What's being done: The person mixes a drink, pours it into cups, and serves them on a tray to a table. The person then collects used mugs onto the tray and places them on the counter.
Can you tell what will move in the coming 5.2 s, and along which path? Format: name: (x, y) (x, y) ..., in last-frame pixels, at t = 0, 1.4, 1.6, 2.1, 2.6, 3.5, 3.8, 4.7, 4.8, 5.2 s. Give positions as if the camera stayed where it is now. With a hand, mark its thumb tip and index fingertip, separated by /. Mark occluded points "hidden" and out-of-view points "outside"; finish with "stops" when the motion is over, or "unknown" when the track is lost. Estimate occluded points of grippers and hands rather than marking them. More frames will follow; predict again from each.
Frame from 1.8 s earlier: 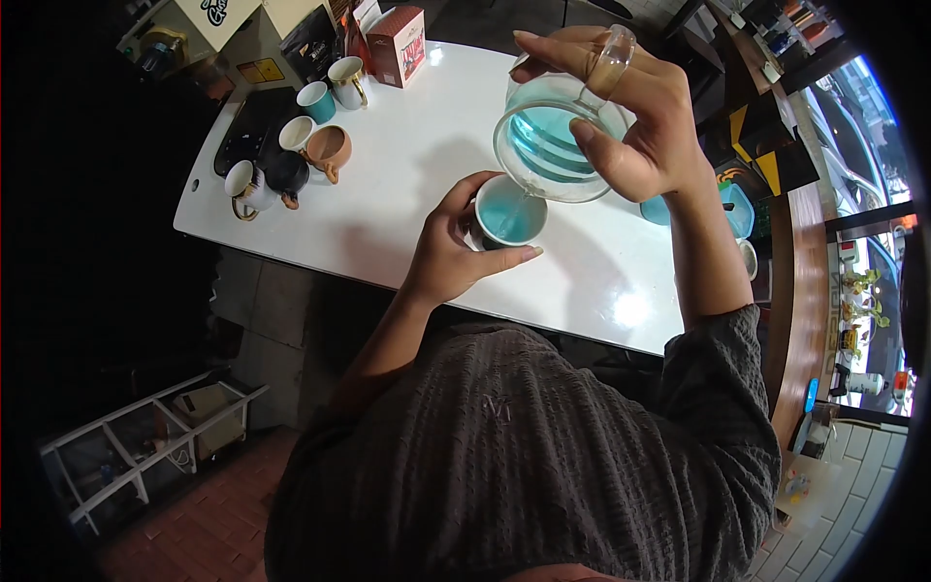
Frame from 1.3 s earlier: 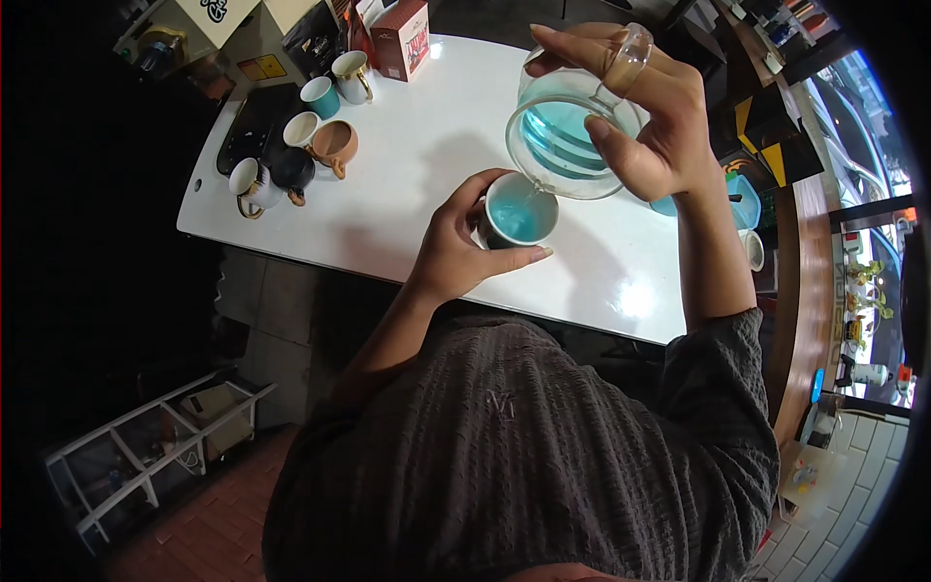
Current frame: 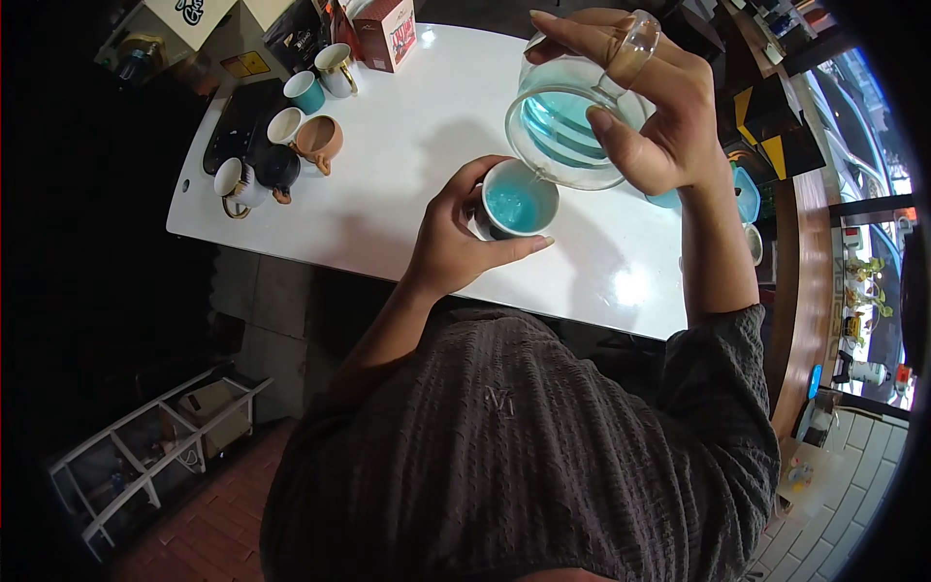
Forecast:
clear glass pitcher: (577, 119) (568, 122) (569, 123) (565, 120) (565, 106) (621, 187) (624, 194) (635, 210) (636, 207) (620, 174)
teal cup with white inside: (518, 201) (515, 203) (514, 203) (506, 195) (499, 189) (424, 117) stops
teal cup with white inside: (304, 92) (304, 92) (304, 92) (304, 92) (304, 92) (304, 92) (304, 92) (304, 90) (302, 89) (285, 75)
right hand: (605, 111)/(558, 15) (583, 115)/(528, 22) (583, 118)/(529, 26) (577, 113)/(525, 19) (589, 97)/(559, 21) (658, 189)/(661, 153) (660, 196)/(662, 161) (672, 215)/(672, 180) (673, 213)/(676, 178) (659, 176)/(655, 138)

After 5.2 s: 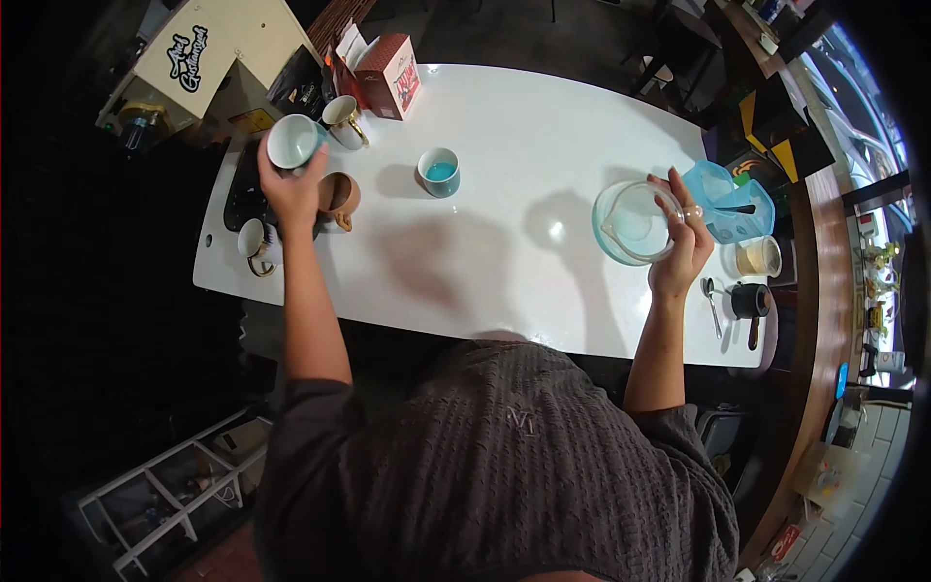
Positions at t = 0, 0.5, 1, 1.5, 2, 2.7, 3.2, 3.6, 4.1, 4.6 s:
clear glass pitcher: (634, 221) (595, 151) (542, 149) (477, 137) (496, 139) (535, 168) (562, 184) (561, 185) (552, 187) (560, 190)
teal cup with white inside: (294, 144) (481, 241) (498, 237) (482, 230) (487, 230) (511, 236) (523, 242) stops
left hand: (322, 146)/(277, 130) (508, 275)/(473, 200) (519, 277)/(487, 205) (503, 269)/(465, 193) (509, 272)/(468, 190) (535, 279)/(491, 202) (548, 280)/(504, 210) stops
right hand: (673, 220)/(666, 179) (634, 147)/(595, 62) (563, 139)/(484, 36) (503, 126)/(427, 29) (522, 121)/(450, 25) (560, 160)/(484, 48) (593, 177)/(525, 66) (586, 181)/(520, 69) (574, 185)/(513, 72) (585, 195)/(525, 75)

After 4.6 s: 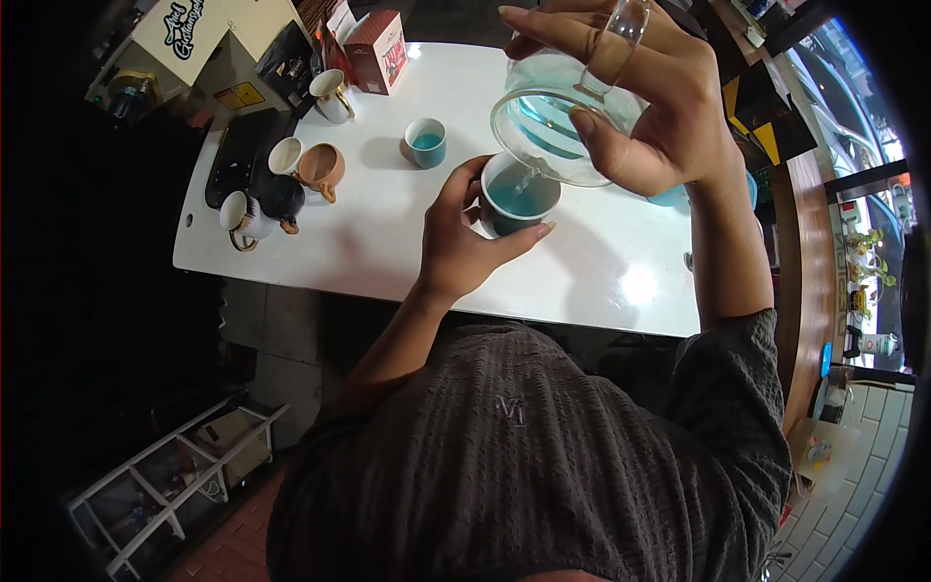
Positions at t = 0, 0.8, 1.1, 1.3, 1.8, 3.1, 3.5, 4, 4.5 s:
clear glass pitcher: (566, 112) (573, 110) (584, 108) (592, 114) (604, 124) (590, 130) (539, 100) (462, 86) (430, 97)
teal cup with white inside: (519, 191) (525, 190) (530, 193) (534, 194) (545, 206) (537, 205) (481, 193) (347, 220) (322, 229)
right hand: (590, 115)/(534, 15) (587, 110)/(537, 15) (603, 119)/(551, 16) (610, 118)/(558, 20) (623, 131)/(572, 28) (615, 140)/(555, 28) (559, 94)/(534, 41) (463, 71)/(461, 54) (427, 99)/(410, 73)

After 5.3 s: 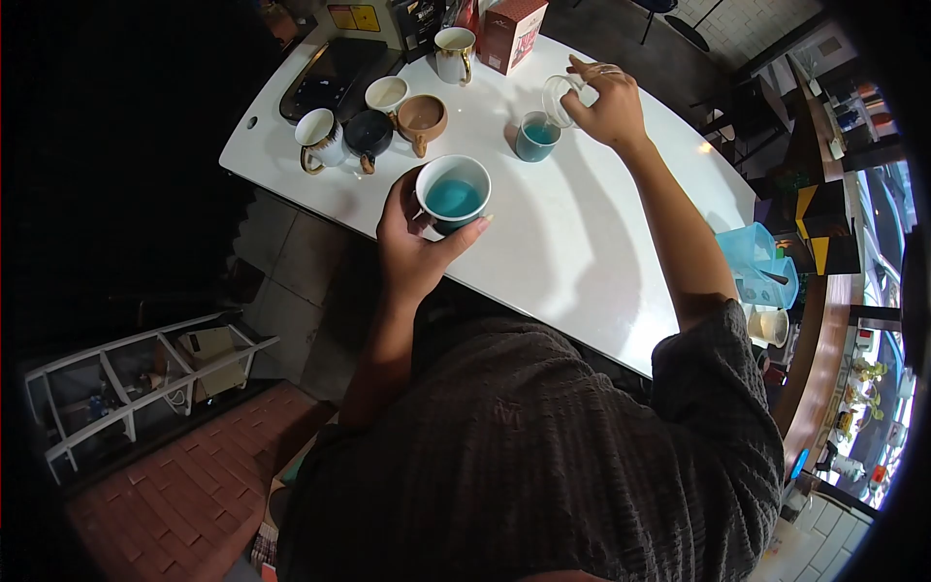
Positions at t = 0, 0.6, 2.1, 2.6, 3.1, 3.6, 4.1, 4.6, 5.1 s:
clear glass pitcher: (576, 97) (679, 131) (765, 201) (742, 231) (708, 301) (702, 304) stops
teal cup with white inside: (452, 192) (576, 197) (667, 229) (617, 200) (582, 166) stops
left hand: (482, 223)/(441, 170) (591, 235)/(572, 173) (673, 268)/(665, 200) (633, 232)/(619, 181) (605, 184)/(579, 153) (601, 179)/(567, 148) (603, 196)/(563, 166) (578, 208)/(560, 192) (536, 191)/(528, 189)
right hand: (570, 96)/(568, 64) (706, 136)/(692, 71) (758, 250)/(757, 209) (768, 241)/(792, 214) (733, 306)/(733, 291) (737, 314)/(736, 297) (731, 310)/(729, 292) (727, 310)/(727, 295) (734, 320)/(725, 302)

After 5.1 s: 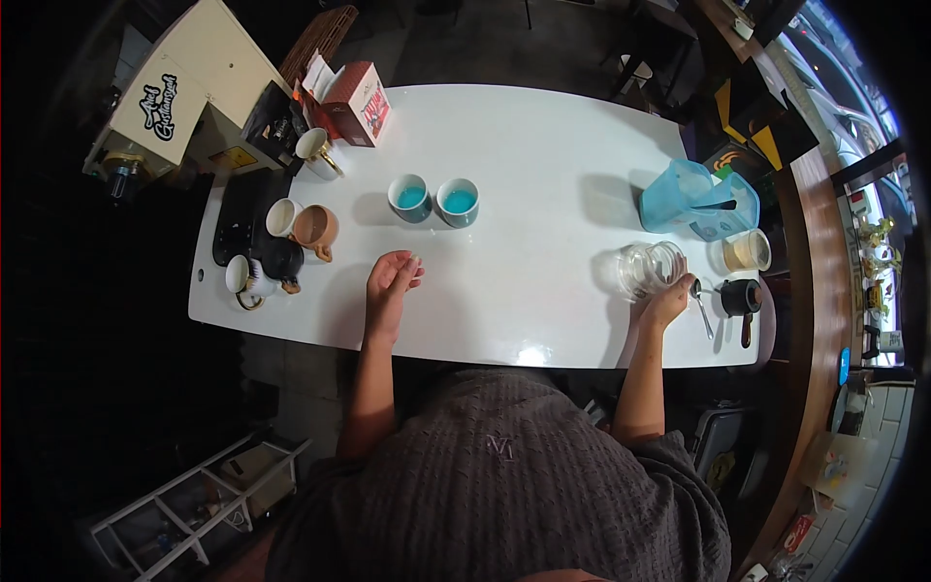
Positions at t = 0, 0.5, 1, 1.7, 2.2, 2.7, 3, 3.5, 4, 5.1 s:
round dark brown tray: hidden hidden hidden hidden outside outside outside outside outside (395, 536)
left hand: (412, 259)/(411, 256) (365, 255)/(371, 252) (366, 249)/(375, 244) (339, 278)/(346, 276) (377, 430)/(378, 419) (402, 580)/(401, 568) outside outside outside outside
right hand: (692, 274)/(680, 257) (681, 284)/(683, 276) (651, 284)/(669, 293) (569, 270)/(533, 255) (526, 299)/(489, 332) (434, 448)/(405, 457) (391, 546)/(388, 553) (354, 548)/(346, 547) (366, 578)/(365, 572) unknown

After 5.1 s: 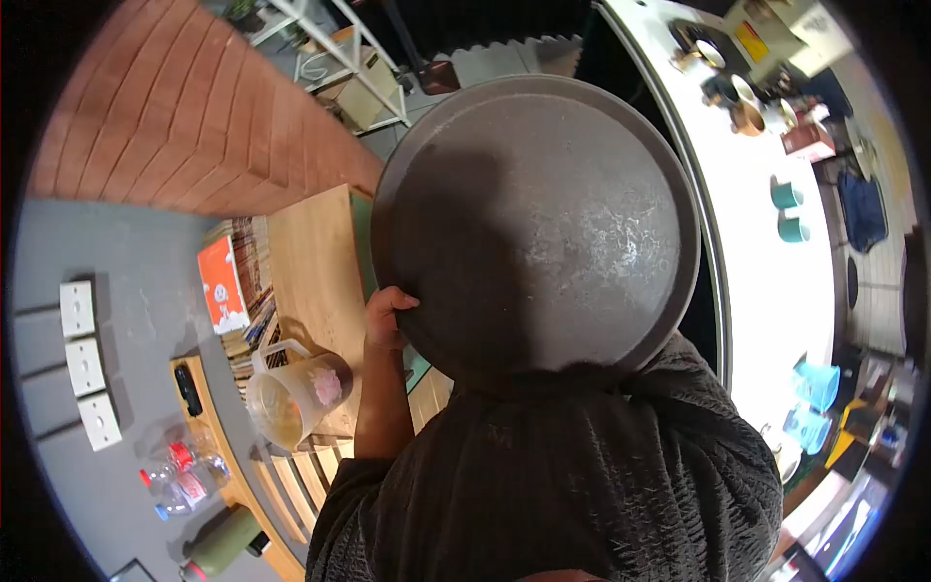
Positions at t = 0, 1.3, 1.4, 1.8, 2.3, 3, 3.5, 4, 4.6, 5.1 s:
round dark brown tray: (534, 233) (687, 233) (678, 226) (650, 210) (654, 208) (660, 216) (669, 220) (665, 219) (647, 200) (698, 223)
left hand: (398, 298)/(419, 281) (604, 252)/(635, 216) (584, 243)/(616, 210) (539, 226)/(574, 201) (538, 214)/(568, 198) (543, 230)/(574, 214) (558, 232)/(591, 219) (546, 228)/(581, 219) (552, 170)/(587, 151) (640, 166)/(642, 173)

